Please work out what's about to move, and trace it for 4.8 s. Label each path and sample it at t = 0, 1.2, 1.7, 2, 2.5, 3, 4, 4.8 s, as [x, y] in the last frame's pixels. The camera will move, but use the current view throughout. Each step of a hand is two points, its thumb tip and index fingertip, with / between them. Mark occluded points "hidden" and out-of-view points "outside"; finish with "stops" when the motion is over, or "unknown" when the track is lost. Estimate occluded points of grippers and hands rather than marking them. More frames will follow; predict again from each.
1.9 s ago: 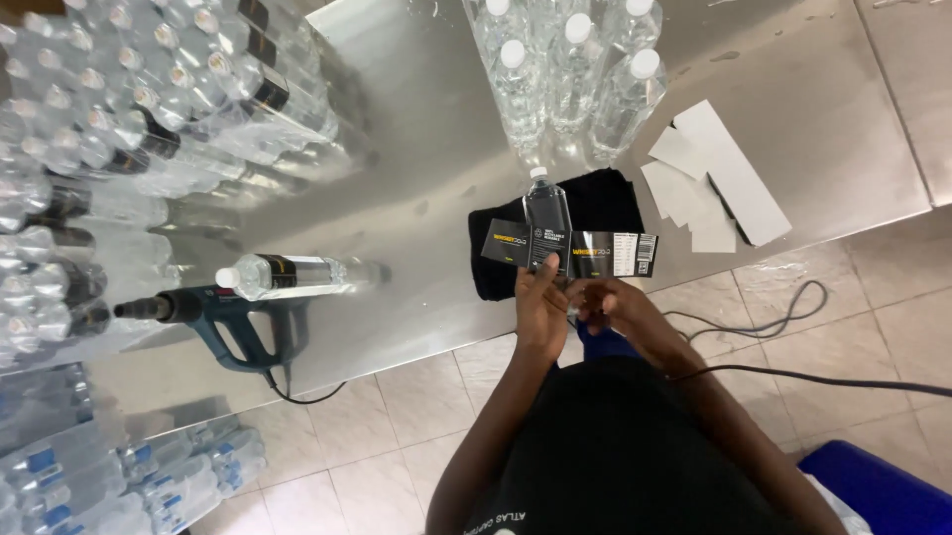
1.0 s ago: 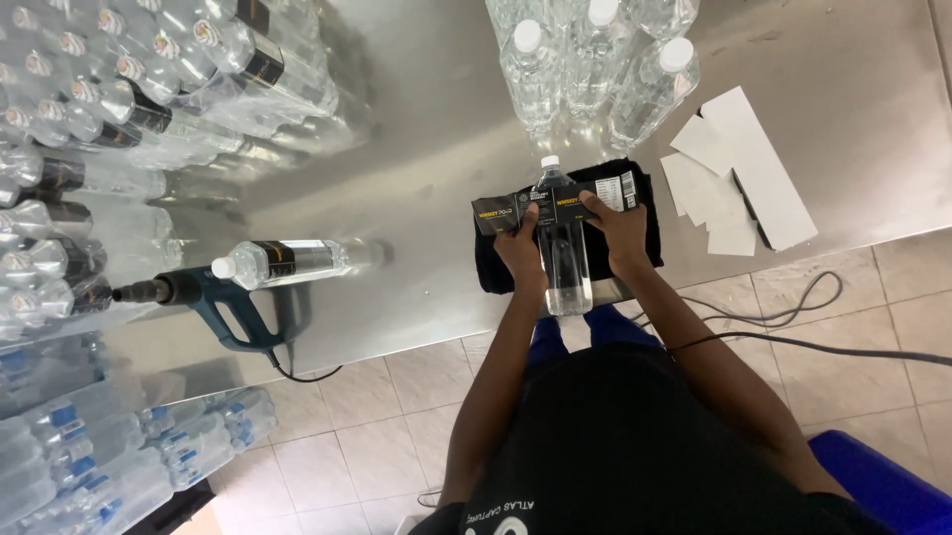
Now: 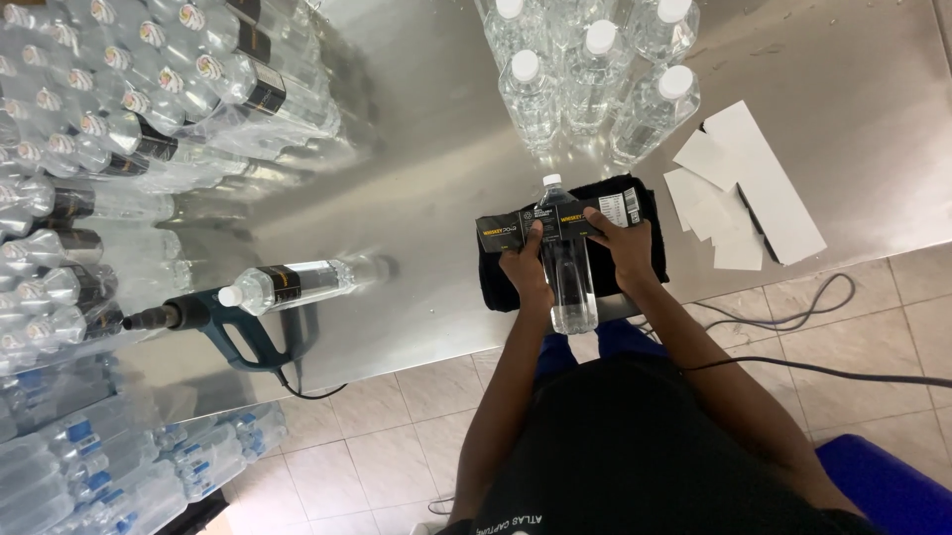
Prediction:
clear water bottle with white cap: [565, 259] [552, 259] [566, 293] [561, 322] [478, 303] [500, 345] [568, 258] [469, 454]
black and yellow bottle label: [559, 223] [543, 243] [550, 325] [540, 367] [432, 336] [413, 415] [541, 296] [444, 494]
left hand: [541, 221]/[531, 221] [513, 230]/[514, 226] [524, 285]/[508, 254] [502, 372]/[451, 259] [536, 323]/[482, 269] [515, 337]/[499, 252] [573, 370]/[471, 231] outside/[428, 500]
right hand: [584, 209]/[594, 206] [555, 210]/[580, 243] [532, 364]/[539, 293] [540, 396]/[542, 316] [518, 380]/[543, 299] [447, 472]/[497, 366] [507, 343]/[520, 256] [477, 392]/[446, 370]

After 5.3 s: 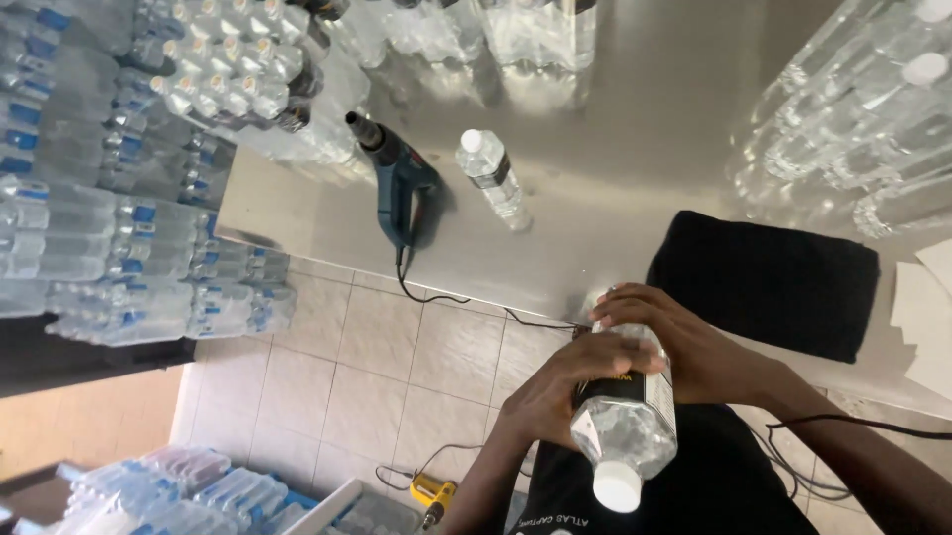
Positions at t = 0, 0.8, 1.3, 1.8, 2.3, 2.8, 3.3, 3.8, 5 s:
clear water bottle with white cap: [623, 398] [466, 210] stops
black and yellow bottle label: [619, 386] [465, 207] stops
clear water bottle with white cap: [907, 201] [907, 201] [907, 215] [787, 284] [733, 290] [732, 292] [744, 285] [737, 291] [779, 297]
black cloth: [765, 284] [765, 284] [765, 284] [749, 278] [765, 272] [750, 279] [748, 261] [744, 271] [756, 271]
left hand: [633, 453]/[627, 367] [479, 198]/[426, 183] [622, 277]/[605, 258] [683, 241]/[662, 242] [704, 229]/[677, 233] [705, 243]/[698, 232] [716, 270]/[716, 240] [708, 245]/[712, 218] [673, 222]/[681, 223]
right hand: [618, 401]/[600, 327] [884, 267]/outside [851, 222]/[923, 211] [763, 299]/[789, 288] [825, 279]/[848, 284] [766, 269]/[763, 269] [742, 227]/[747, 209] [754, 249]/[778, 214] [859, 271]/[825, 274]

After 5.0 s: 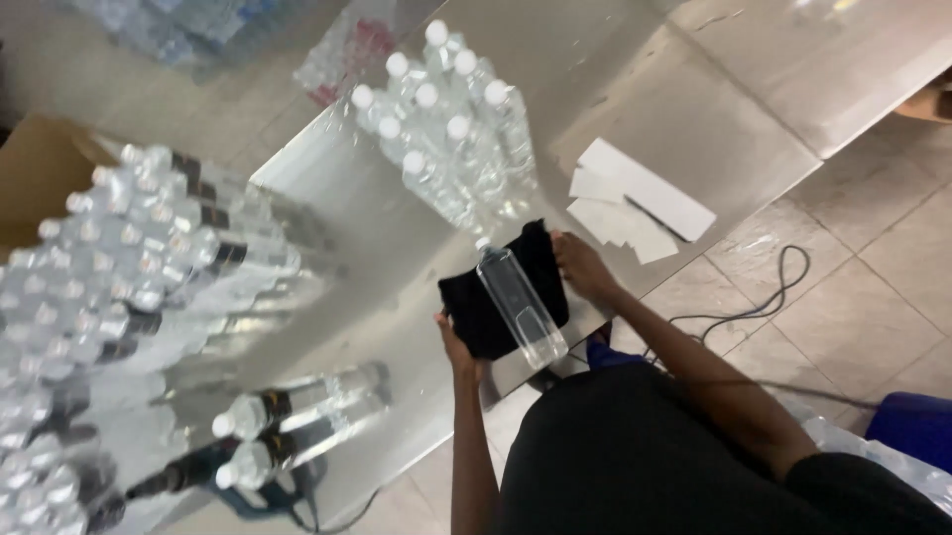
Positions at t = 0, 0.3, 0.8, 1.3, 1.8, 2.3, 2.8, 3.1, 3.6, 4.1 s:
black and yellow bottle label: hidden hidden hidden hidden [651, 176] [568, 272] [568, 314] [531, 305] [564, 327] [564, 336]
left hand: [437, 306]/[452, 294] [463, 307]/[459, 302] [448, 344]/[428, 326] [474, 323]/[463, 304] [540, 289]/[532, 268] [536, 293]/[530, 255] [527, 291]/[519, 268] [499, 287]/[473, 262] [537, 323]/[541, 295] [538, 314]/[550, 295]
right hand: [557, 232]/[554, 242] [539, 274]/[546, 247] [624, 257]/[612, 250] [658, 208]/[656, 203] [696, 201]/[692, 186] [618, 285]/[588, 266] [552, 301]/[541, 287] [545, 313]/[532, 304] [549, 319]/[546, 306] [559, 323]/[543, 316]

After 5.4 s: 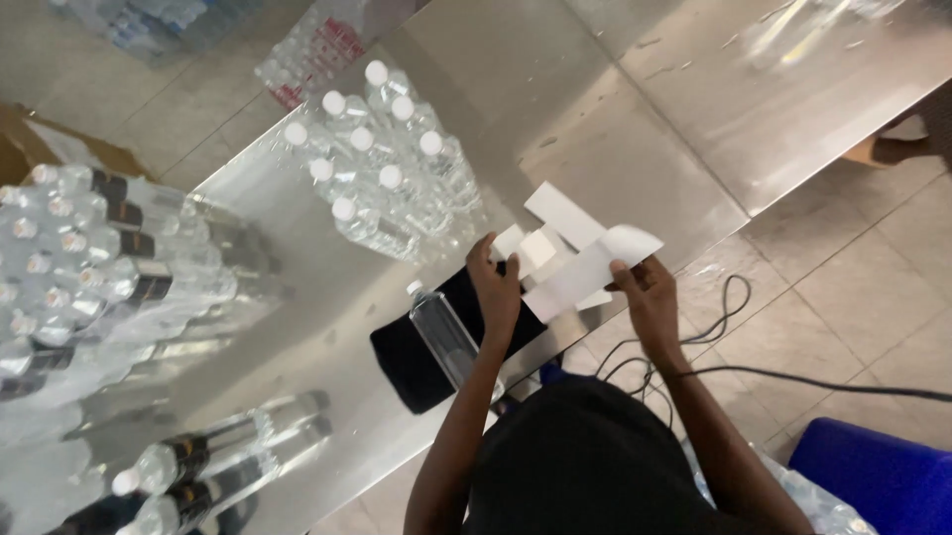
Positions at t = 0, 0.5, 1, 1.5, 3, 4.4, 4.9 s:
black and yellow bottle label: [592, 270] [566, 281] [553, 320] [528, 338] [550, 291] [558, 273] [495, 334]
white backing paper piece: hidden hidden hidden [482, 329] [484, 274] [546, 203] [546, 203]
left hand: [514, 254]/[494, 235] [540, 312]/[529, 285] [486, 336]/[505, 327] [458, 348]/[474, 343] [484, 289]/[510, 287] [546, 309]/[517, 263] [496, 357]/[473, 316]
right hand: [612, 260]/[614, 252] [546, 299]/[538, 284] [526, 349]/[519, 348] [517, 359]/[509, 350] [559, 330]/[530, 267] [586, 308]/[558, 306] [516, 363]/[525, 310]

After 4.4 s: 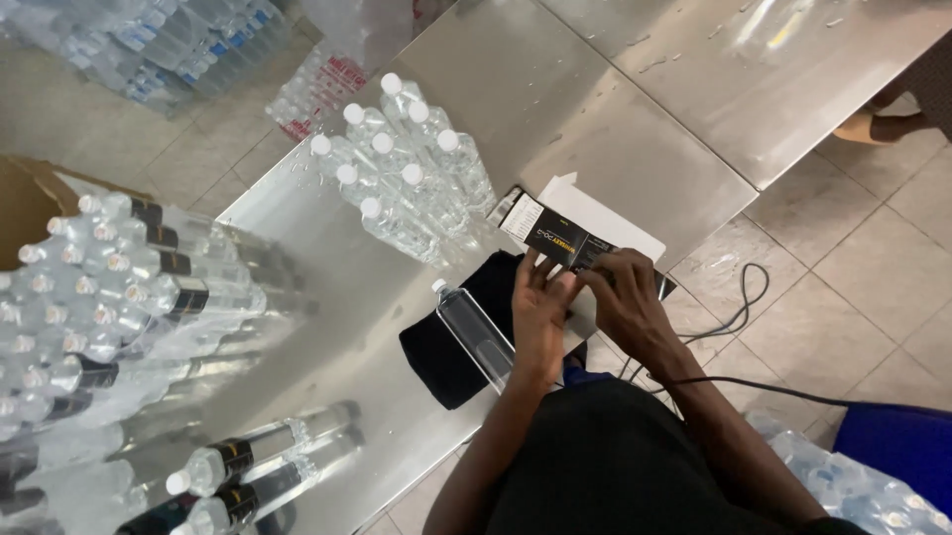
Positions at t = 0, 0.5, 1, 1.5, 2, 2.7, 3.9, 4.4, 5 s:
clear water bottle with white cap: [479, 339] [479, 339] [479, 339] [479, 339] [479, 339] [479, 339] [481, 339] [457, 335] [445, 368]
black and yellow bottle label: [577, 247] [522, 309] [486, 401] [466, 356] [465, 329] [460, 315] [463, 314] [450, 313] [456, 370]
left hand: [569, 279]/[537, 241] [525, 330]/[499, 295] [453, 360]/[446, 328] [445, 359]/[441, 343] [449, 334]/[452, 349] [444, 318]/[439, 331] [456, 316]/[448, 327] [425, 310]/[421, 306] [422, 353]/[413, 347]
right hand: [608, 281]/[580, 280] [546, 333]/[548, 286] [500, 373]/[509, 373] [488, 333]/[492, 317] [475, 317]/[487, 310] [468, 302]/[479, 299] [467, 302]/[483, 306] [451, 289]/[464, 289] [450, 408]/[489, 334]

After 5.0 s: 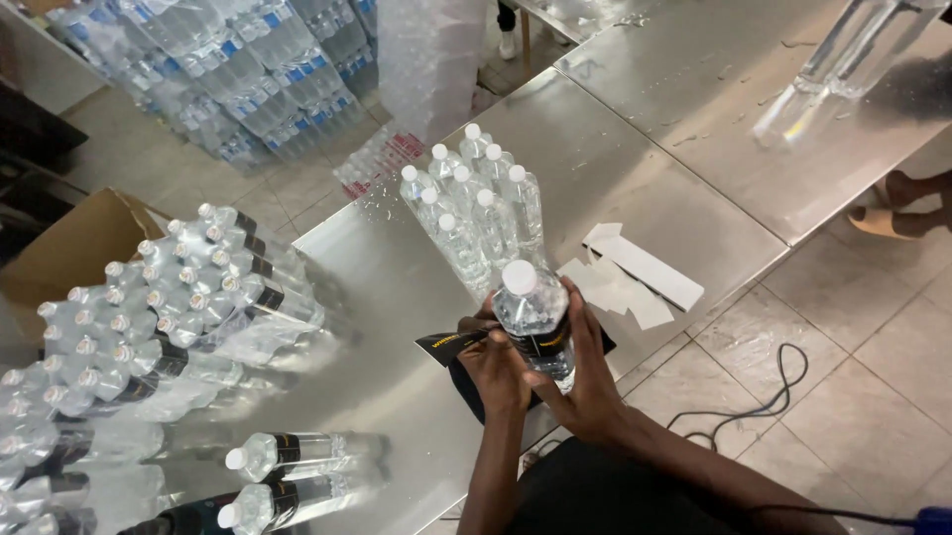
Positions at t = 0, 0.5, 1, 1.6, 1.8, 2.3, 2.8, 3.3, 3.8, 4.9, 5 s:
clear water bottle with white cap: [535, 324] [565, 348] [538, 353] [549, 356] [569, 355] [578, 346] [634, 279] [595, 361] [559, 434] [337, 490] [333, 484]
black and yellow bottle label: [535, 342] [545, 377] [530, 356] [556, 375] [582, 381] [586, 378] [622, 285] [601, 346] [558, 432] [342, 487] [340, 480]
left hand: [501, 331]/[491, 329] [516, 360]/[509, 359] [477, 338]/[479, 320] [496, 349]/[491, 337] [513, 354]/[499, 352] [526, 333]/[517, 330] [608, 314]/[570, 270] [643, 417]/[596, 362] [592, 469]/[561, 404] [368, 464]/[314, 527] [368, 461]/[313, 522]
right hand: [532, 370]/[576, 296] [538, 411]/[583, 277] [564, 389]/[571, 330] [575, 423]/[596, 318] [570, 422]/[606, 290] [572, 423]/[594, 310] [587, 322]/[598, 293] [599, 337]/[568, 307] [547, 432]/[506, 391] [535, 234]/[559, 181] [530, 235]/[544, 189]

